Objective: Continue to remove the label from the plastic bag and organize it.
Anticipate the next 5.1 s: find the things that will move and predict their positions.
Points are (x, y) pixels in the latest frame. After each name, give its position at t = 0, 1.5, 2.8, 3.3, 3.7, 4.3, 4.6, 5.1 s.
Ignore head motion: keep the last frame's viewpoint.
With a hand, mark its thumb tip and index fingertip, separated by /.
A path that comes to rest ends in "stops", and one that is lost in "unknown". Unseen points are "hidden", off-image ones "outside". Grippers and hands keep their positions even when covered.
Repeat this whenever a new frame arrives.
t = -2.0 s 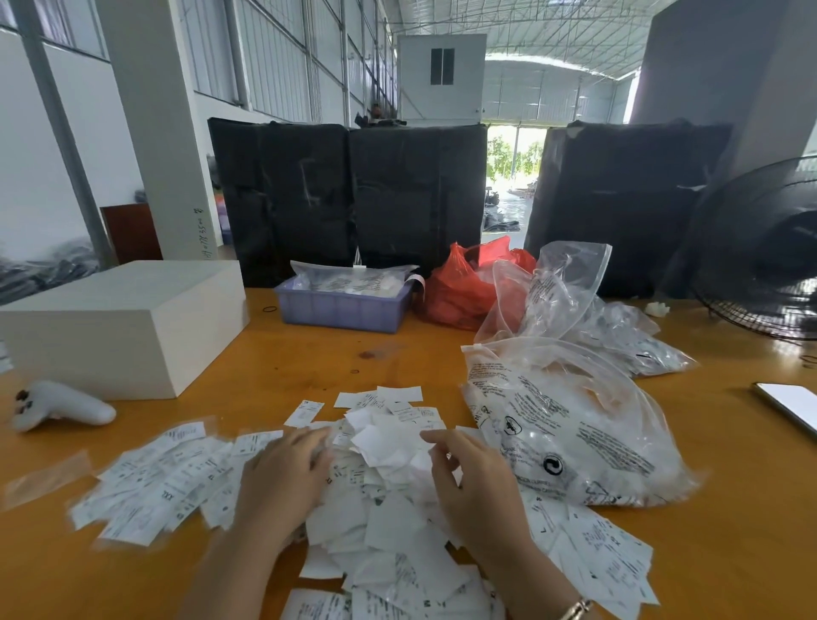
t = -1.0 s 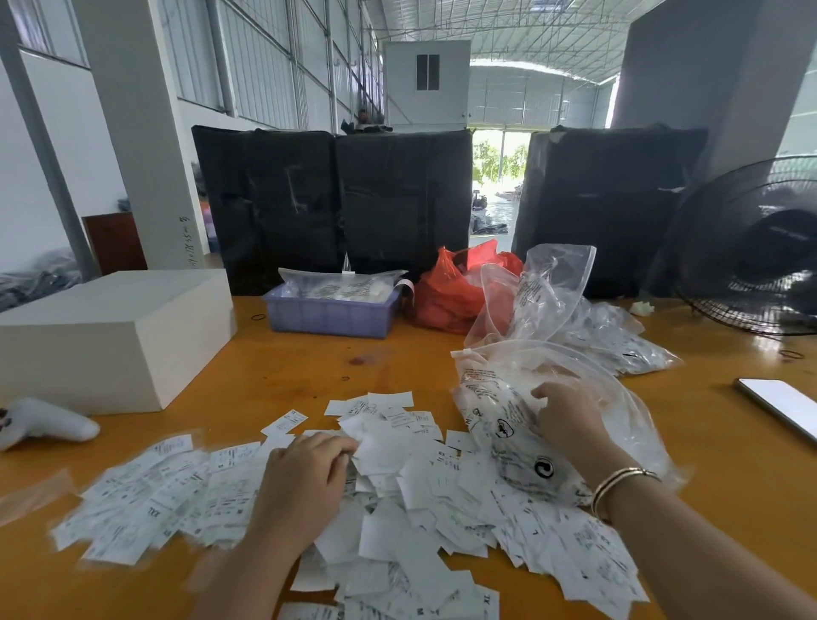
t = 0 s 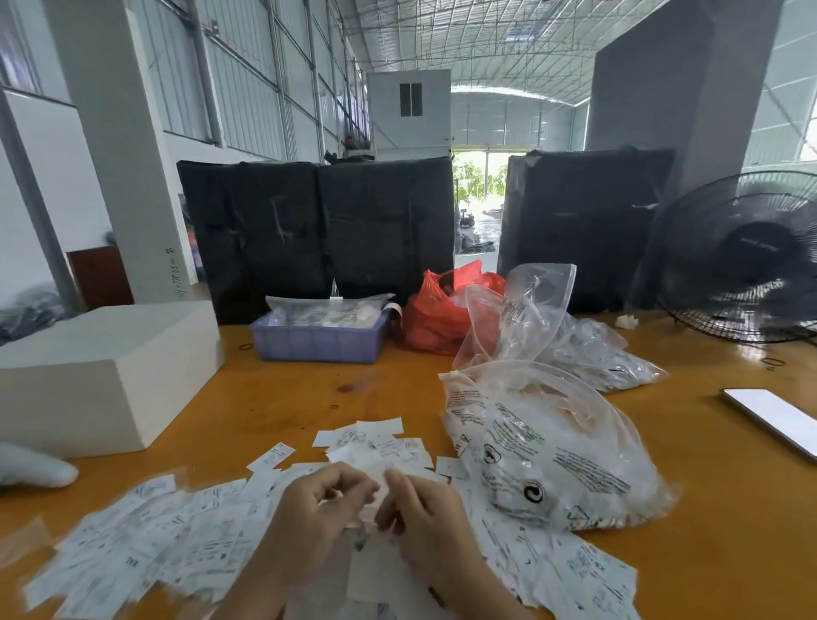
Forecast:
white XXL size label: hidden (366, 490) (404, 480) (409, 446) (388, 490) (390, 489) (384, 496) (401, 462)
small clear plastic sleeve: (377, 493) (327, 478) (359, 477) (360, 471) (376, 487) (375, 488) (375, 493) (372, 479)
left hand: (372, 481)/(379, 491) (336, 459)/(332, 448) (355, 462)/(360, 462) (354, 459)/(368, 459) (363, 468)/(378, 468) (356, 451)/(377, 466) (375, 462)/(377, 483) (366, 468)/(367, 469)
right hand: (381, 469)/(373, 517) (368, 507)/(371, 516) (429, 457)/(422, 466) (427, 471)/(419, 468) (392, 483)/(394, 503) (400, 475)/(403, 498) (385, 486)/(391, 501) (419, 478)/(406, 468)

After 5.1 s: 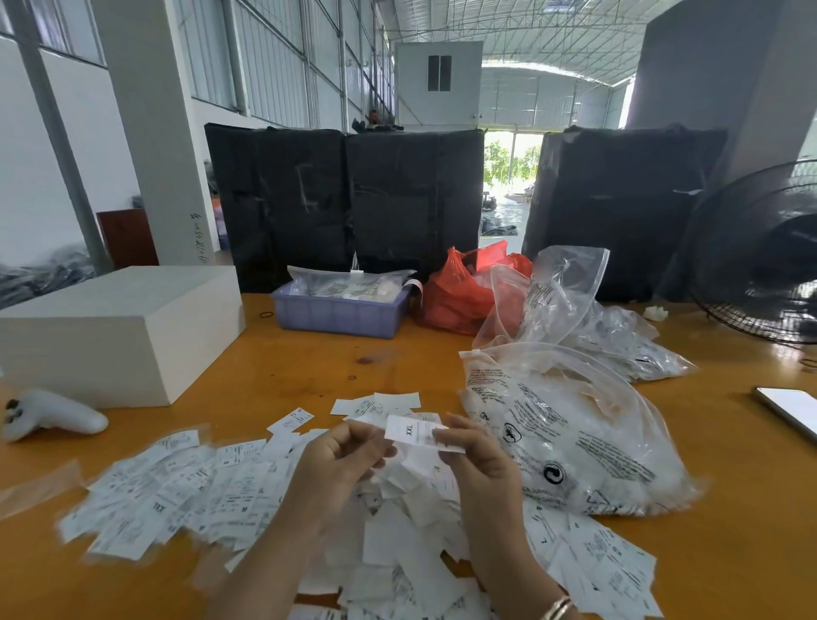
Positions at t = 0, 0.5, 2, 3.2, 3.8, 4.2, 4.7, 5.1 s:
white XXL size label: (421, 433) (442, 420) (435, 428) (442, 435) (447, 434) (442, 430) stops
small clear plastic sleeve: (392, 447) (396, 443) (404, 444) (413, 443) (418, 443) (418, 437) stops
left hand: (387, 436)/(387, 438) (395, 446)/(390, 439) (401, 435)/(405, 449) (405, 449)/(396, 430) (401, 446)/(394, 435) stops
right hand: (438, 451)/(428, 439) (446, 440)/(458, 402) (434, 434)/(437, 457) (408, 451)/(414, 456) (413, 452)/(422, 454) (420, 438)/(416, 443) (415, 438)/(408, 440) (420, 433)/(414, 437)

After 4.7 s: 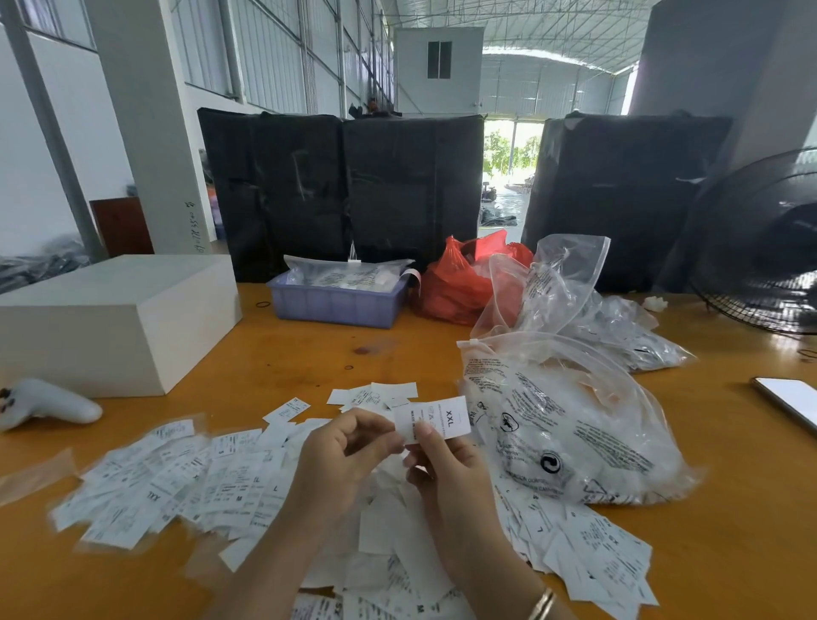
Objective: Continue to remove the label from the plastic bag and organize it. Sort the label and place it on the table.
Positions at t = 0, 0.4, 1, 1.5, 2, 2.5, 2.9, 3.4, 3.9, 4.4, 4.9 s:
white XXL size label: (433, 419) (435, 420) (438, 421) (427, 426) (423, 430) (427, 430) (434, 433) (455, 413) (441, 416) (433, 425) (420, 437)
small clear plastic sleeve: (414, 424) (416, 423) (418, 423) (412, 429) (412, 433) (415, 435) (422, 437) (441, 415) (431, 418) (425, 426) (414, 441)
left hand: (401, 437)/(395, 429) (401, 434)/(396, 427) (400, 433)/(390, 429) (401, 436)/(386, 418) (397, 431)/(385, 420) (375, 419)/(381, 426) (384, 424)/(386, 427) (376, 419)/(384, 423) (383, 422)/(394, 418) (382, 423)/(391, 418) (379, 416)/(385, 415)
right hand: (411, 427)/(404, 430) (416, 423)/(410, 427) (417, 424)/(411, 431) (401, 432)/(395, 442) (399, 445)/(389, 455) (405, 447)/(396, 457) (413, 447)/(399, 457) (435, 418)/(430, 446) (422, 421)/(418, 436) (415, 430)/(416, 441) (404, 442)/(400, 450)

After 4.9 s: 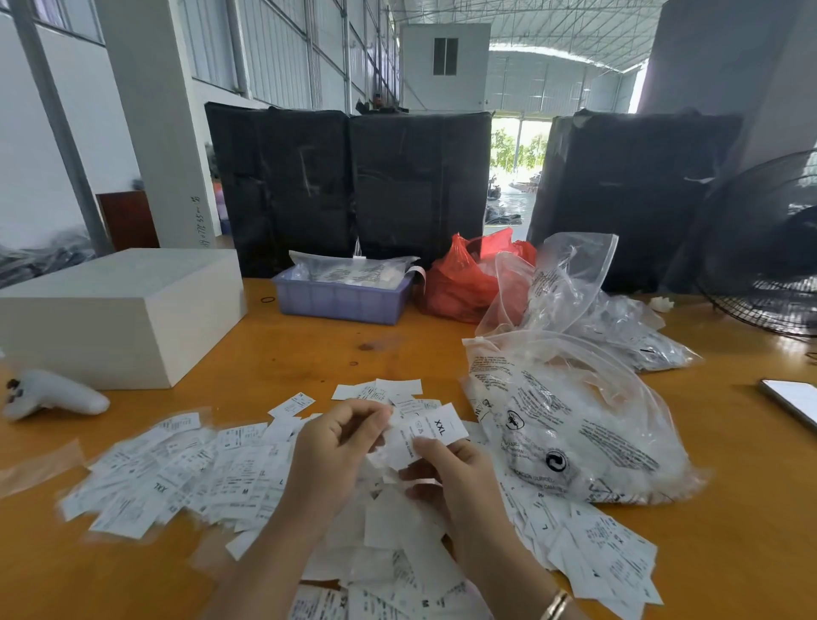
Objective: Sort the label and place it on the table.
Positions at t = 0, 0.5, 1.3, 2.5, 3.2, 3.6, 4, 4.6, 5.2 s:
white XXL size label: (426, 433) (445, 413) (446, 411) (387, 454) hidden hidden hidden hidden hidden
small clear plastic sleeve: (420, 437) (439, 414) (440, 413) (387, 454) hidden hidden hidden hidden hidden
left hand: (386, 412)/(392, 411) (397, 422)/(395, 406) (395, 420)/(393, 396) (391, 421)/(391, 402) (266, 422)/(280, 405) (315, 427)/(328, 414) (340, 432)/(349, 429) (359, 432)/(370, 432) (371, 429)/(377, 429)
right hand: (410, 438)/(406, 446) (430, 416)/(421, 423) (429, 417)/(425, 422) (403, 436)/(401, 434) (411, 445)/(397, 439) (508, 381)/(491, 361) (553, 423)/(536, 425) (544, 390)/(543, 395) (502, 372)/(502, 380)

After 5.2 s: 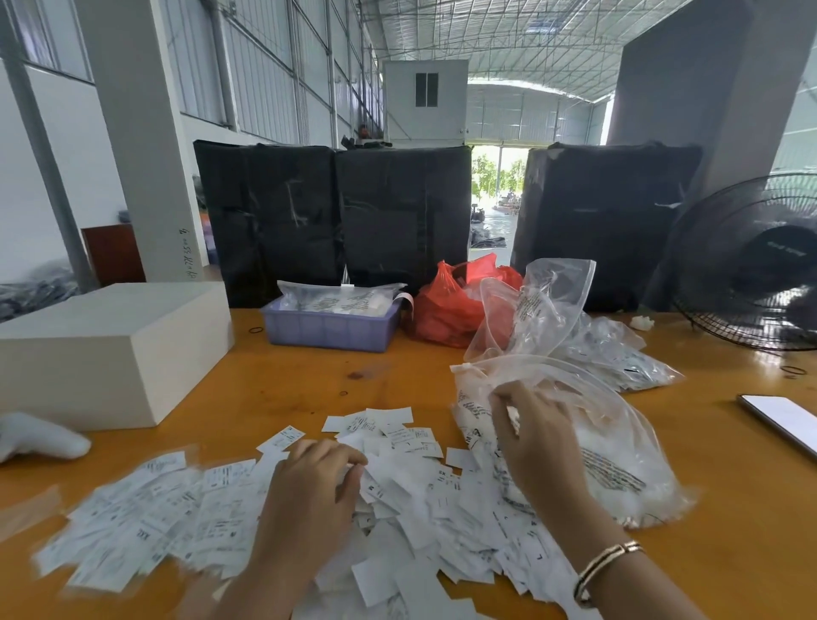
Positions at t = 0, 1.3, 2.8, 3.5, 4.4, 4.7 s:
small clear plastic sleeve: (512, 414) (398, 479) (364, 447) (397, 473) (403, 455) (408, 458)
white printed label: hidden hidden (395, 474) (405, 470) (435, 446) (435, 444)
left hand: (362, 463)/(368, 462) (393, 461)/(392, 473) (352, 435)/(361, 452) (399, 462)/(398, 442) (385, 453)/(388, 460) (398, 459)/(398, 467)
right hand: (490, 400)/(490, 407) (404, 488)/(403, 484) (410, 461)/(404, 493) (401, 472)/(389, 478) (446, 456)/(440, 436) (436, 459)/(442, 429)

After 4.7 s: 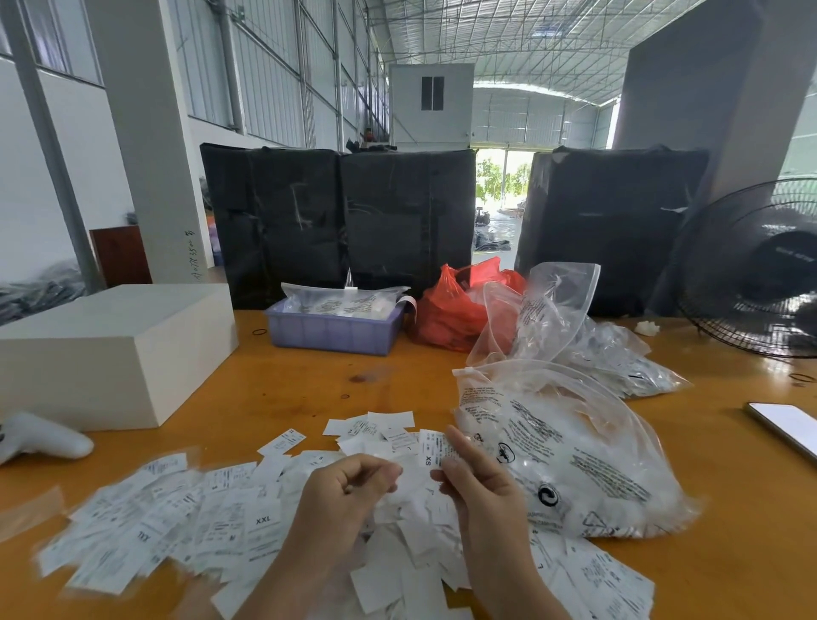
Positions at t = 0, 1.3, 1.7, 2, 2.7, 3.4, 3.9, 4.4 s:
small clear plastic sleeve: (408, 463) (408, 462) (413, 469) (386, 477) (292, 472) hidden hidden hidden
white printed label: (435, 449) (417, 460) (418, 468) (389, 475) (292, 472) hidden hidden hidden
small clear plastic sleeve: hidden hidden hidden hidden hidden (557, 426) (413, 480) (405, 494)
left hand: (398, 464)/(398, 472) (390, 459)/(398, 468) (398, 477)/(396, 469) (396, 478)/(394, 470) (303, 473)/(305, 461) (347, 469)/(349, 469) (416, 487)/(411, 430) (399, 486)/(415, 467)
right hand: (436, 465)/(443, 434) (428, 472)/(423, 444) (425, 469)/(429, 453) (419, 478)/(409, 443) (556, 421)/(536, 398) (554, 415)/(551, 426) (433, 477)/(428, 501) (419, 479)/(419, 516)

